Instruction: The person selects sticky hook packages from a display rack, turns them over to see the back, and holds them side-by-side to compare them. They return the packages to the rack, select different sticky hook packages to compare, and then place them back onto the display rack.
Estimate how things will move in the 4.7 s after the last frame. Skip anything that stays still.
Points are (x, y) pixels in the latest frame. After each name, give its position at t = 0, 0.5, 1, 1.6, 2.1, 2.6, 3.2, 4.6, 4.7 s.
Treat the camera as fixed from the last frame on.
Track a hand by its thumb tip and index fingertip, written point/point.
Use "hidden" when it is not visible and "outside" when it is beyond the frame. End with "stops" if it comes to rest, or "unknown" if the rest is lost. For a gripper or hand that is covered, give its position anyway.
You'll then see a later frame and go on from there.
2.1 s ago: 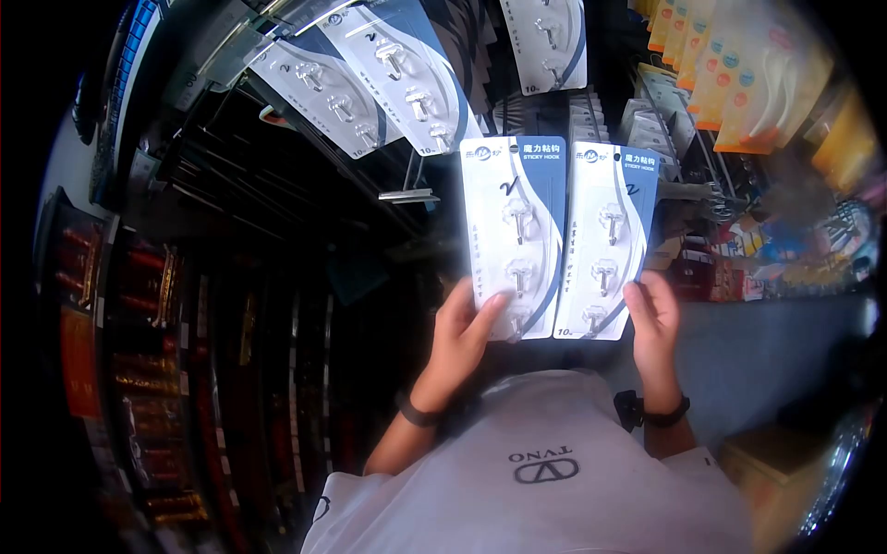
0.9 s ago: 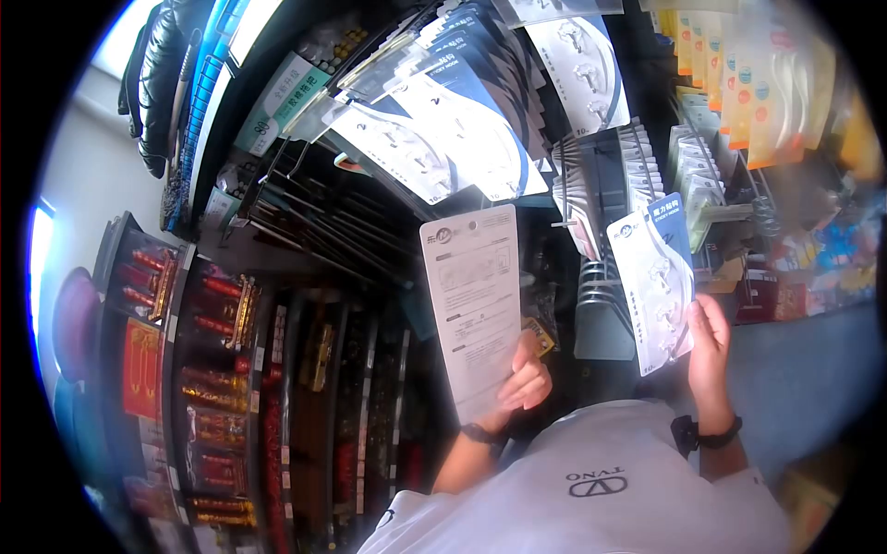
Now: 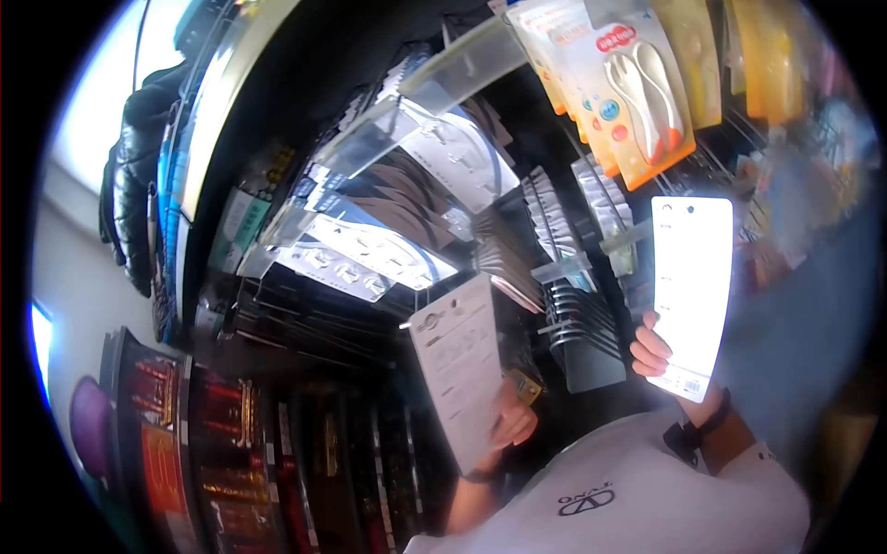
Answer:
blue and white sticky hook package: (460, 371) (541, 307) (471, 209) (460, 204) (453, 200) (457, 180) (457, 149) stops
blue and white sticky hook package: (692, 296) (635, 310) (626, 291) (599, 289) (602, 290) (619, 294) (607, 278) (519, 268) (504, 262)
left hand: (477, 390)/(499, 408) (513, 345)/(528, 339) (443, 270)/(463, 273) (429, 257)/(449, 265) (424, 248)/(447, 258) (429, 207)/(451, 216) (563, 346)/(564, 312) (521, 326)/(520, 315) (511, 322)/(509, 310)
right hand: (692, 300)/(657, 328) (677, 308)/(671, 310) (667, 298)/(662, 299) (639, 297)/(636, 295) (645, 296)/(641, 296) (659, 303)/(655, 304) (649, 307)/(648, 298) (587, 328)/(586, 321) (578, 318)/(574, 318)

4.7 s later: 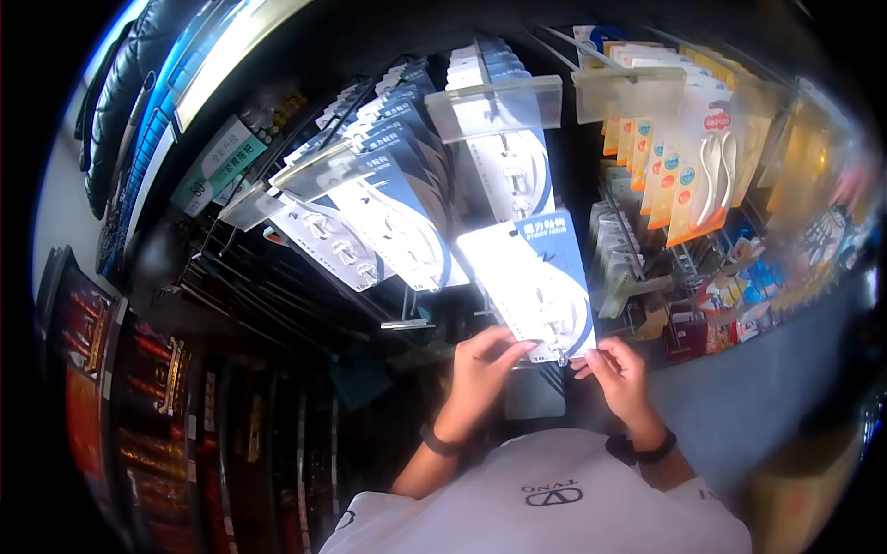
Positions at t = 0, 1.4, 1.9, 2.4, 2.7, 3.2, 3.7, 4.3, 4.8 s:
blue and white sticky hook package: (538, 285) (528, 202) (519, 190) (510, 177) (509, 175) (509, 175) (509, 175) hidden hidden
left hand: (524, 347)/(524, 334) (501, 297)/(502, 292) (490, 271)/(488, 262) (492, 252)/(489, 245) (484, 272)/(476, 264) (467, 364)/(467, 357) (385, 381)/(381, 375) (439, 334)/(437, 327) (441, 271)/(422, 257)
right hand: (590, 354)/(584, 353) (556, 296)/(548, 291) (555, 279)/(549, 275) (570, 293)/(571, 273) (603, 338)/(596, 329) (580, 362)/(572, 360) (475, 381)/(474, 377) (458, 321)/(460, 310) (462, 269)/(479, 252)

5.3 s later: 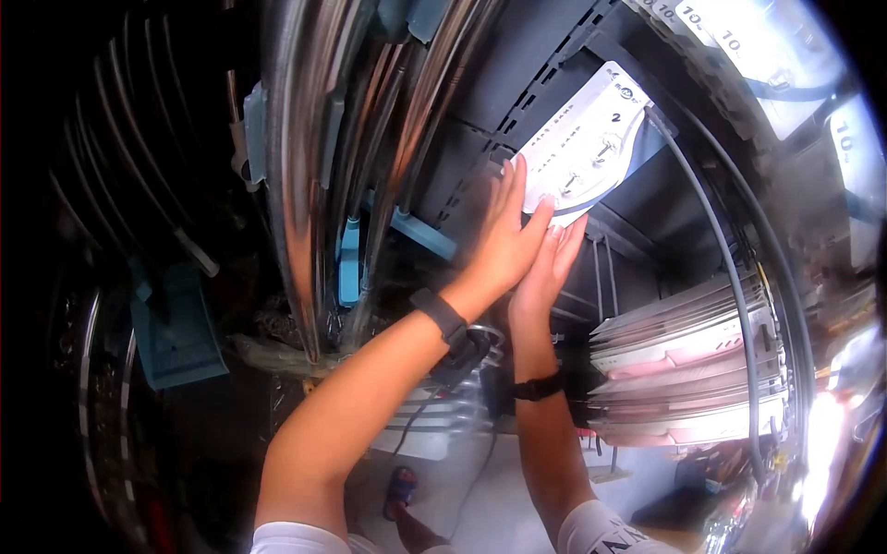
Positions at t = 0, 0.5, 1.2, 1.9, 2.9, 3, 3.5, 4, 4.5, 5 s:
blue and white sticky hook package: hidden (563, 134) (589, 159) (621, 186) (613, 313) (607, 332) (579, 389) (598, 485) (575, 466) (514, 506)
blue and white sticky hook package: (593, 148) (595, 155) (617, 195) (635, 250) (654, 415) (650, 440) (661, 479) outside outside outside
left hand: (551, 207)/(514, 157) (550, 205)/(538, 192) (540, 220)/(542, 204) (545, 273)/(548, 251) (516, 425)/(518, 386) (513, 443)/(514, 405) (500, 502)/(516, 482) outside/(547, 553) outside/(520, 535) outside
right hand: (559, 227)/(579, 211) (571, 231)/(571, 210) (569, 265)/(575, 250) (576, 318)/(594, 296) (533, 436)/(564, 404) (529, 452)/(561, 418) (543, 506)/(553, 487) outside (617, 548)/(614, 531) outside/(598, 553)

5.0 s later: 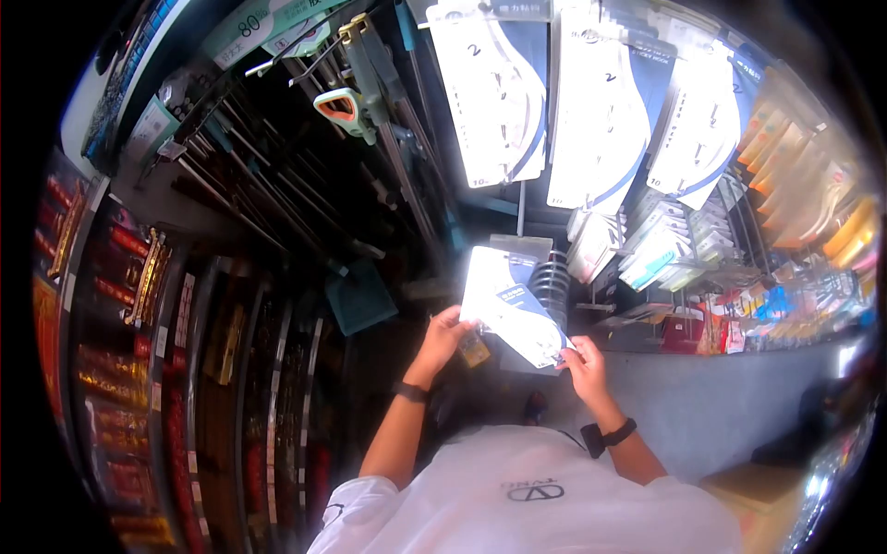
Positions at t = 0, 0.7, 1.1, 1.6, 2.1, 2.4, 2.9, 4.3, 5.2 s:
blue and white sticky hook package: (491, 281) (447, 292) (443, 291) (453, 302) (455, 290) (450, 302) (462, 303) (346, 333) (353, 326)
blue and white sticky hook package: (528, 325) (537, 277) (524, 279) (522, 291) (508, 300) (499, 301) (516, 301) (581, 282) (584, 290)
left hand: (474, 321)/(478, 314) (458, 372)/(448, 336) (455, 374)/(440, 341) (482, 388)/(462, 337) (493, 386)/(458, 319) (491, 386)/(462, 327) (454, 361)/(438, 327) (319, 413)/(380, 328) (303, 394)/(388, 334)
right hand: (563, 351)/(564, 343) (571, 337)/(567, 325) (565, 341)/(567, 319) (554, 356)/(562, 322) (531, 382)/(534, 334) (518, 393)/(524, 334) (515, 414)/(523, 325) (644, 364)/(565, 312) (635, 368)/(569, 318)

